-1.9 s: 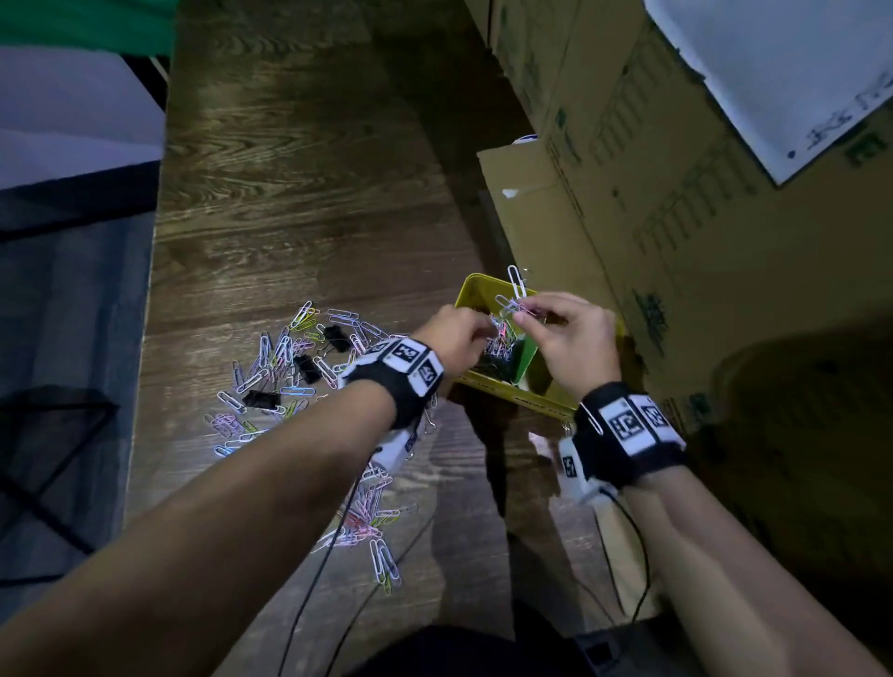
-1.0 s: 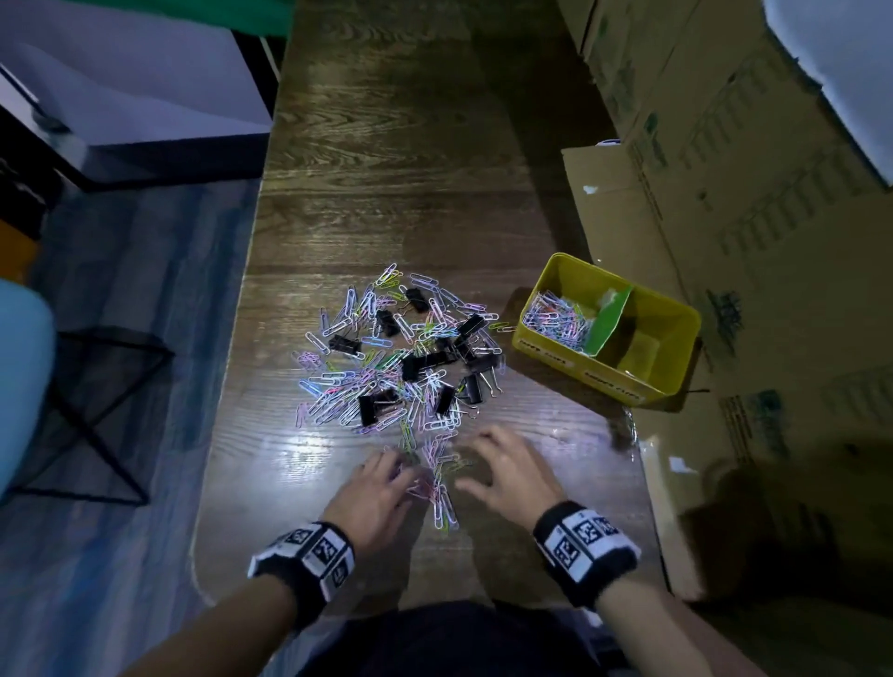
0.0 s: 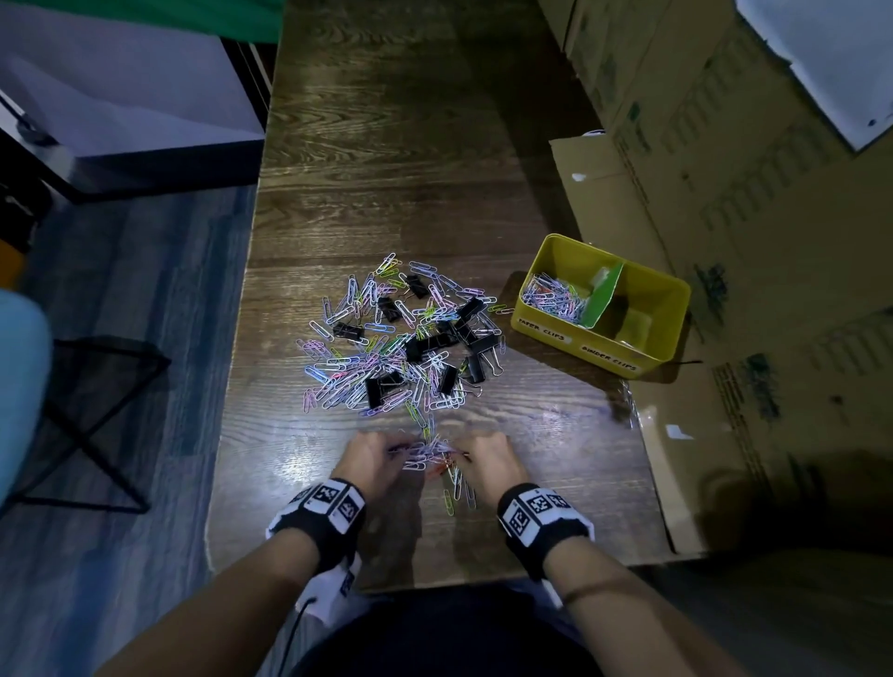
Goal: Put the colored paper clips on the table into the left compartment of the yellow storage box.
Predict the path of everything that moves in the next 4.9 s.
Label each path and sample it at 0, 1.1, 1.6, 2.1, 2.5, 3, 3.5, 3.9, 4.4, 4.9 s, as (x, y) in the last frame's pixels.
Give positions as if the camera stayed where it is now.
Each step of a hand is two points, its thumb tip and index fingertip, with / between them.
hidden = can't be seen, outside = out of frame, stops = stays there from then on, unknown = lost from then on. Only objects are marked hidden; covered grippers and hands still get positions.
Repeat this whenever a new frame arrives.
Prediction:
bunch of colored paper clips: (430, 454) (597, 258) (542, 290) hidden hidden hidden hidden hidden hidden hidden
bunch of colored paper clips: hidden (452, 452) (452, 452) (452, 452) (437, 459) (442, 460) (447, 461) (455, 424) (571, 276) (570, 265)
left hand: (406, 449)/(419, 434) (583, 275)/(583, 278) (500, 302)/(510, 304) (427, 466)/(434, 440) (437, 490)/(426, 431) (423, 495)/(414, 503) (422, 468)/(426, 453) (422, 434)/(414, 437) (550, 281)/(548, 284) (552, 274)/(561, 277)
right hand: (459, 449)/(450, 446) (608, 255)/(619, 234) (551, 296)/(553, 279) (475, 430)/(477, 417) (433, 498)/(451, 430) (449, 488)/(430, 462) (443, 469)/(435, 453) (457, 436)/(458, 416) (571, 302)/(583, 278) (561, 270)/(569, 262)

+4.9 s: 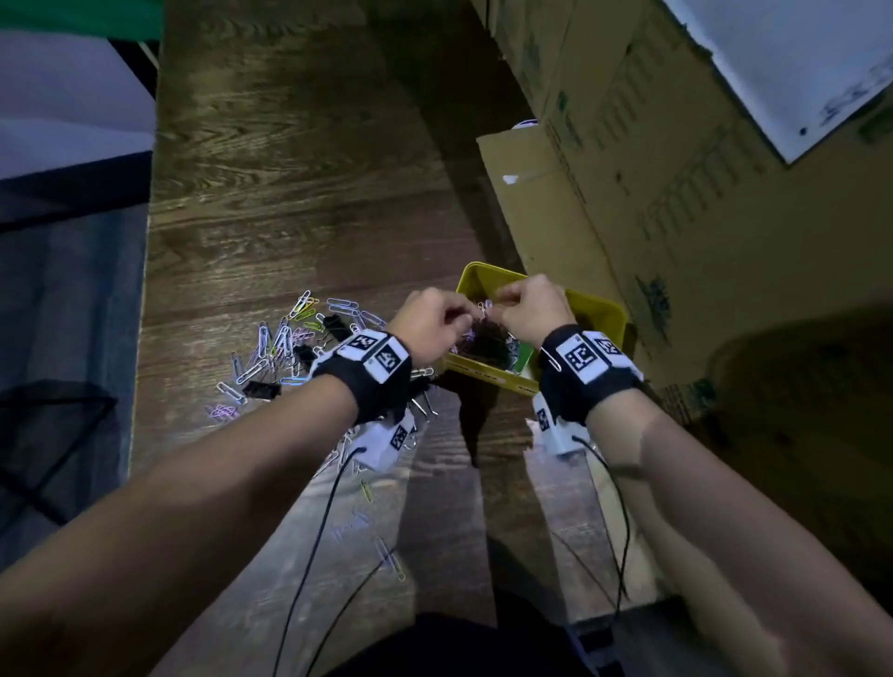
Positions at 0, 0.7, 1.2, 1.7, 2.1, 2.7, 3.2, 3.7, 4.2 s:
bunch of colored paper clips: hidden hidden hidden hidden (312, 466) (348, 503) (346, 507) (350, 504) (358, 480)
black binder clip: hidden (295, 455) (296, 450) (309, 361) stops
left hand: (470, 317)/(481, 317) (308, 478)/(296, 436) (302, 459)/(304, 452) (284, 388)/(286, 361) (296, 498)/(301, 459) (343, 546)/(343, 487) (349, 548)/(325, 470) (337, 527)/(347, 506) (337, 490)/(337, 479)
right hand: (483, 307)/(494, 293) (361, 460)/(351, 430) (373, 438)/(374, 421) (376, 448)/(369, 424) (343, 520)/(332, 477) (366, 555)/(369, 487) (349, 542)/(364, 457) (374, 520)/(367, 502) (383, 502)/(386, 478)

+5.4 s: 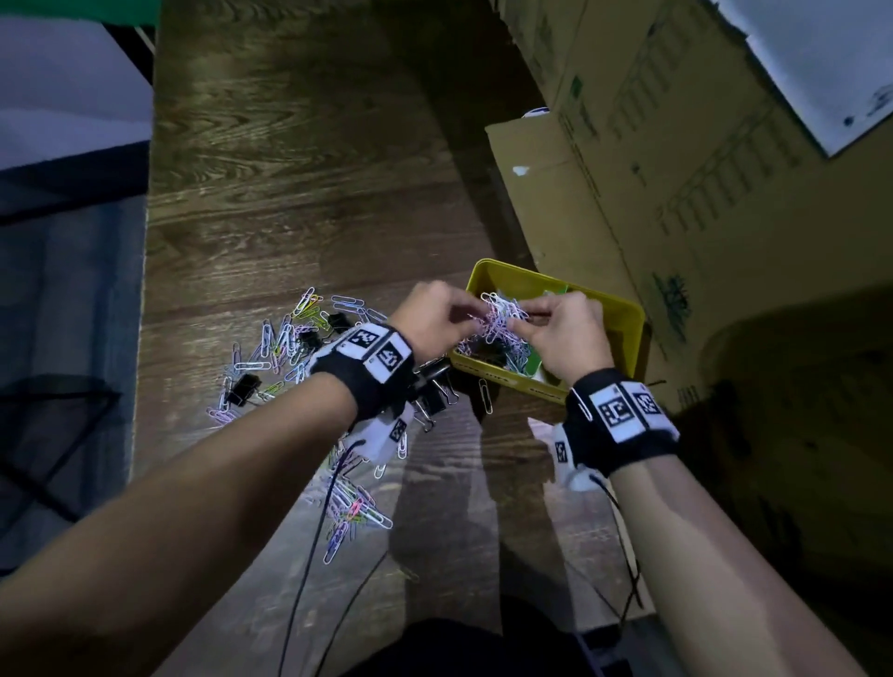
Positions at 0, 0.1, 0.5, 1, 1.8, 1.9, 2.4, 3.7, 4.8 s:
bunch of colored paper clips: (349, 508) (349, 508) (349, 508) (367, 514) (382, 538) (381, 537) (383, 510) (485, 305) hidden
left hand: (481, 326)/(490, 311) (450, 323)/(461, 315) (337, 465)/(345, 457) (351, 542)/(355, 502) (366, 568)/(375, 536) (366, 563)/(371, 545) (351, 528)/(345, 526) (453, 321)/(462, 324) (349, 548)/(371, 487)
right hand: (506, 317)/(519, 300) (497, 328)/(506, 311) (466, 350)/(461, 340) (461, 475)/(466, 428) (388, 566)/(386, 522) (396, 555)/(394, 532) (398, 523)/(402, 501) (505, 306)/(506, 295) (397, 552)/(398, 548)

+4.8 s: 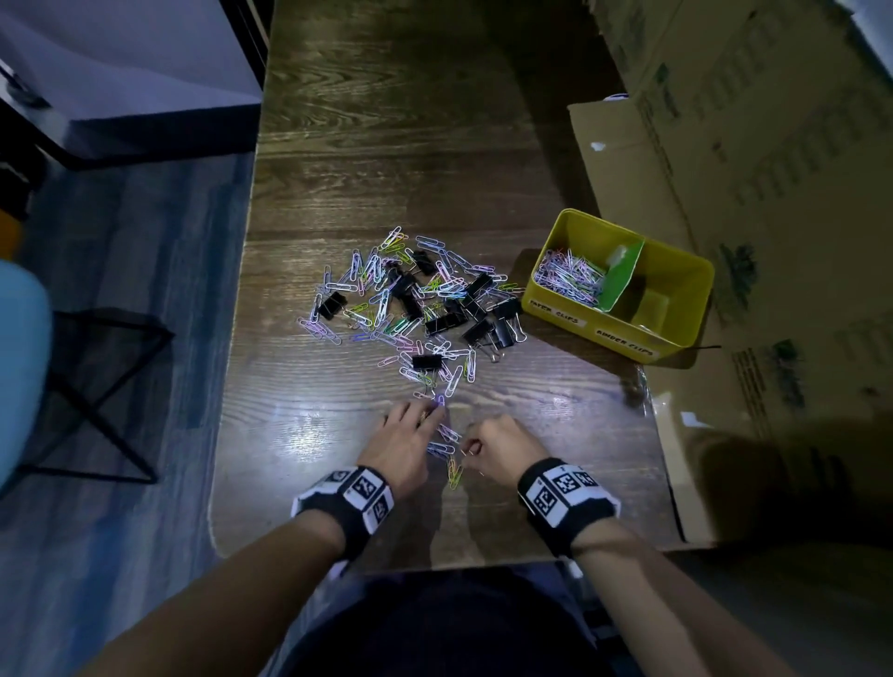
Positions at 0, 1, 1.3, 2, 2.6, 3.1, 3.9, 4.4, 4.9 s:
bunch of colored paper clips: (446, 442) (435, 449) (443, 452) (433, 457) (440, 445) (536, 302) (576, 263) hidden hidden
left hand: (418, 450)/(442, 402) (400, 428)/(426, 381) (420, 461)/(439, 419) (426, 457)/(432, 441) (426, 448)/(422, 442) (486, 318)/(482, 311) (494, 296)/(515, 299) (416, 437)/(445, 405) (418, 478)/(441, 419)
right hand: (462, 458)/(462, 456) (446, 469)/(443, 419) (441, 494)/(470, 413) (463, 459)/(457, 458) (456, 455)/(455, 446) (547, 340)/(552, 326) (559, 277)/(546, 264) (467, 480)/(455, 468) (438, 495)/(446, 421)

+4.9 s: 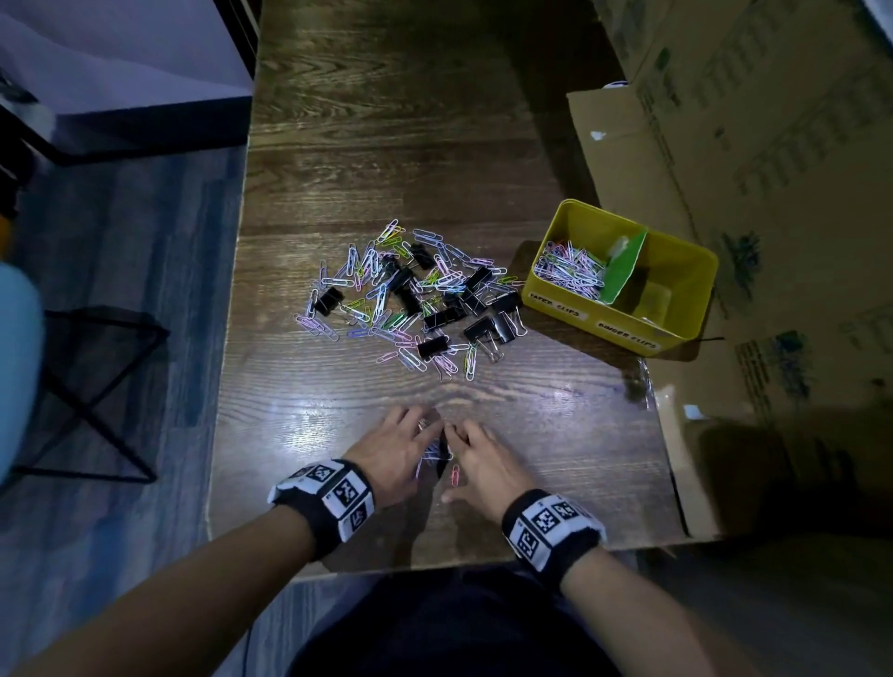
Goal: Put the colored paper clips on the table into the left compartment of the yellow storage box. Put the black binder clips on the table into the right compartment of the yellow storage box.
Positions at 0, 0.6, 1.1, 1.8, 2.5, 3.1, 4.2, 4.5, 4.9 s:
bunch of colored paper clips: (437, 455) (434, 458) (435, 454) (438, 448) (492, 328) (605, 216) hidden hidden hidden
black binder clip: (328, 300) (328, 300) (328, 300) (328, 300) (328, 300) (328, 300) (313, 273) (325, 207) (325, 197)
cluster of black binder clips: (444, 302) (444, 302) (444, 302) (444, 302) (444, 302) (444, 302) (411, 273) (415, 268) (400, 261)
left hand: (418, 476)/(441, 416) (415, 467)/(439, 432) (413, 468)/(412, 463) (420, 446)/(419, 438) (453, 332)/(444, 339) (580, 256)/(577, 259) (323, 289)/(324, 278) (330, 225)/(331, 206) (371, 251)/(393, 230)
right hand: (439, 492)/(447, 418) (459, 450)/(450, 439) (453, 459)/(445, 446) (446, 454)/(451, 442) (520, 356)/(526, 339) (606, 222)/(604, 210) (401, 299)/(400, 284) (422, 283)/(428, 267) (388, 265)/(398, 263)

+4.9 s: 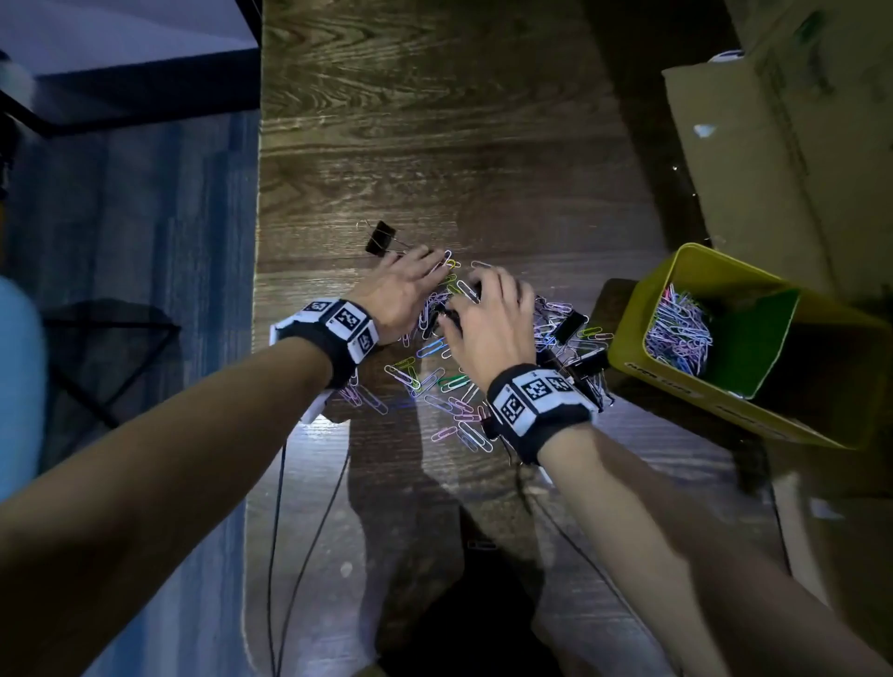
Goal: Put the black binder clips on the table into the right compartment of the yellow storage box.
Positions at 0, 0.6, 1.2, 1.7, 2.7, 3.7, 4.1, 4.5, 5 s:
bunch of colored paper clips: hidden (444, 376) (456, 421) (413, 430) (441, 497) (459, 496) (465, 486) (651, 386) (744, 307)
cluster of black binder clips: (460, 314) (503, 315) (509, 315) (510, 320) (538, 330) stops
left hand: (421, 295)/(446, 265) (456, 349)/(467, 304) (470, 398)/(482, 353) (407, 402)/(420, 364) (440, 440)/(428, 382) (449, 517)/(455, 486) (439, 496)/(444, 475) (608, 377)/(627, 356) (727, 329)/(713, 311)
right hand: (446, 321)/(457, 315) (507, 305)/(505, 265) (518, 357)/(497, 324) (517, 361)/(498, 327) (468, 563)/(472, 481) (489, 507)/(473, 492) (506, 497)/(503, 477) (702, 450)/(740, 441) (775, 309)/(781, 294)

